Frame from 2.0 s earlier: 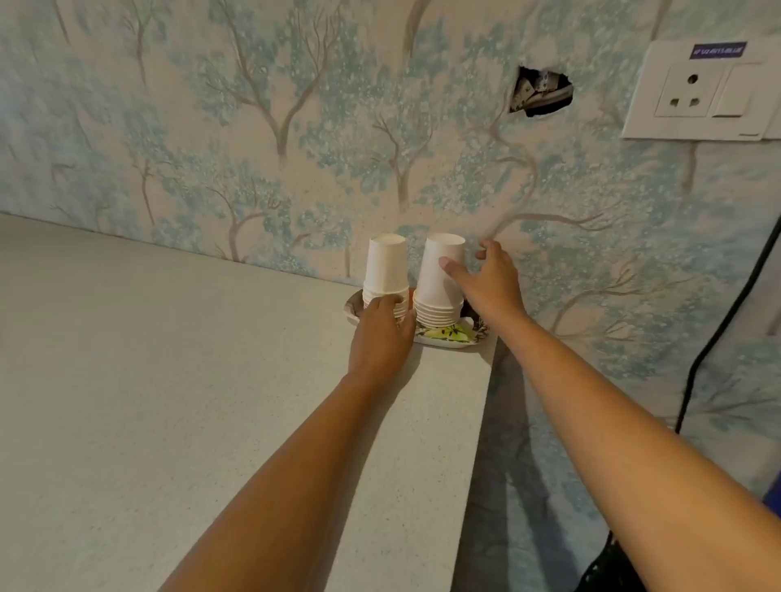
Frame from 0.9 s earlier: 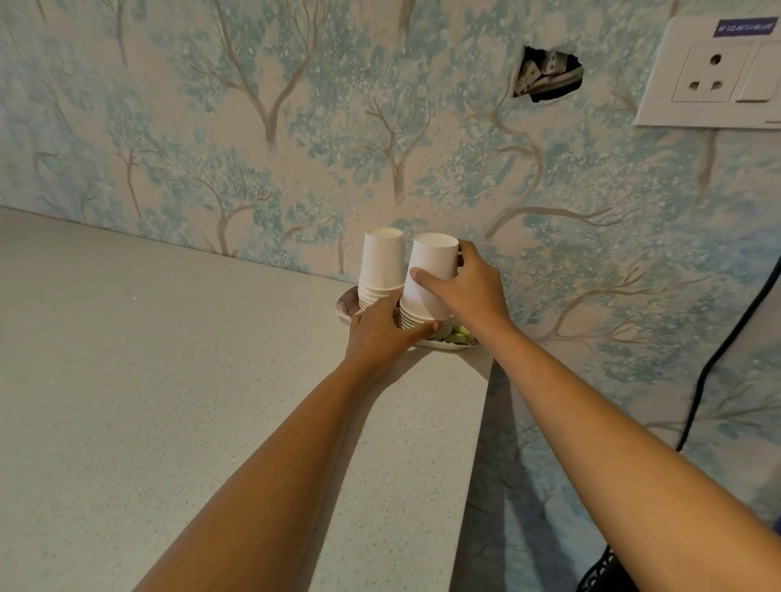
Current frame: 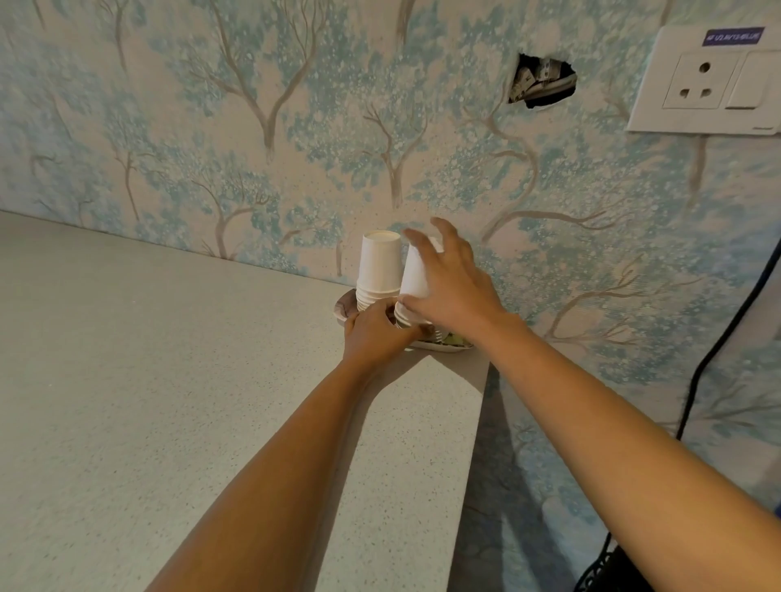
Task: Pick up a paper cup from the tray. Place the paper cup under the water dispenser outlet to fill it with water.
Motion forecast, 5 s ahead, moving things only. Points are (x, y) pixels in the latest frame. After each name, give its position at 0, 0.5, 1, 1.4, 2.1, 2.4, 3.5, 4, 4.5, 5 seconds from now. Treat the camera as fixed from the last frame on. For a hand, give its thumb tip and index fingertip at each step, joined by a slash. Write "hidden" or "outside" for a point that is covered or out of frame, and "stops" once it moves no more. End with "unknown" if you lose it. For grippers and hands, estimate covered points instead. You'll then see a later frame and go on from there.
white paper cup: (417, 276) (416, 277) (416, 269) (436, 215) (529, 248) (536, 295) outside hidden hidden outside
left hand: (428, 323)/(414, 310) (419, 322)/(415, 309) (414, 320)/(410, 300) (432, 320)/(410, 298) (482, 303)/(443, 265) (565, 302)/(514, 266) unknown
right hand: (402, 299)/(409, 228) (403, 308)/(403, 263) (402, 304)/(406, 250) (411, 247)/(433, 196) (553, 210)/(529, 244) (569, 246)/(530, 282) outside unknown

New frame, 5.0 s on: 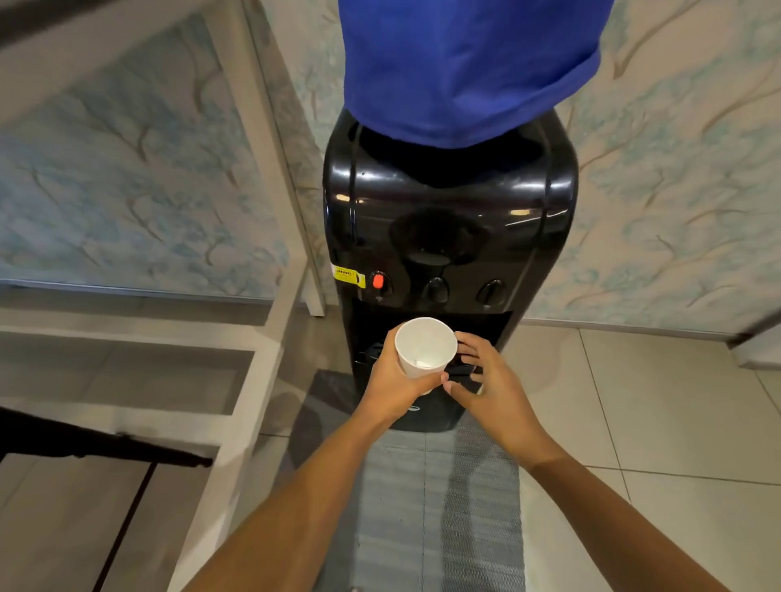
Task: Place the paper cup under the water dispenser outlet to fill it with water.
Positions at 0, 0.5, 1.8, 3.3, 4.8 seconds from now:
white paper cup: (426, 350) (420, 337) (424, 321) stops
left hand: (448, 379)/(421, 328) (441, 356)/(416, 316) (448, 328)/(426, 313) stops
right hand: (441, 383)/(451, 333) (433, 335)/(443, 293) (450, 330)/(447, 293) stops

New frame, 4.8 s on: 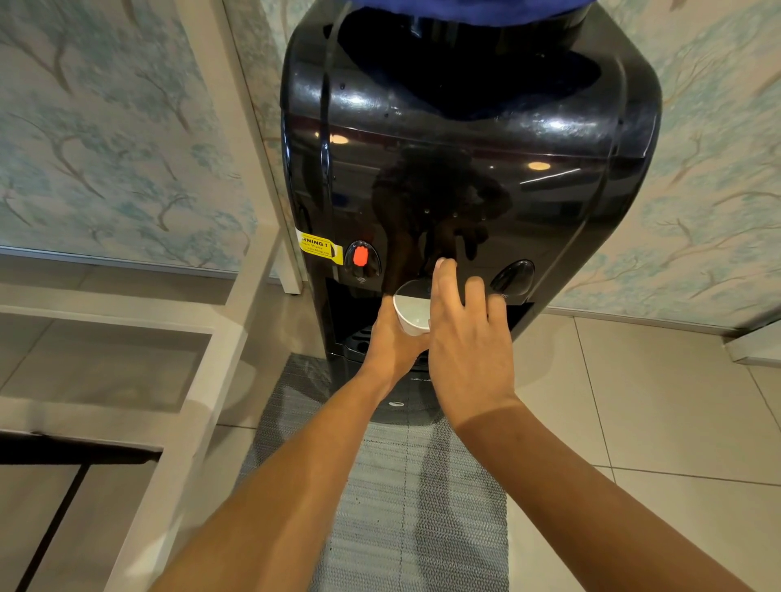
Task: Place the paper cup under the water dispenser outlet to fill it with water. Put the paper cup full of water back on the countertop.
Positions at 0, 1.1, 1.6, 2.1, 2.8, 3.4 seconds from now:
white paper cup: (415, 310) (428, 320) (392, 348) (213, 290) hidden hidden
left hand: (451, 324)/(416, 296) (450, 347)/(421, 303) (416, 379)/(380, 320) (261, 311)/(176, 241) unknown
right hand: (453, 326)/(450, 277) (460, 348)/(475, 305) (381, 403)/(409, 348) (209, 347)/(233, 239) unknown

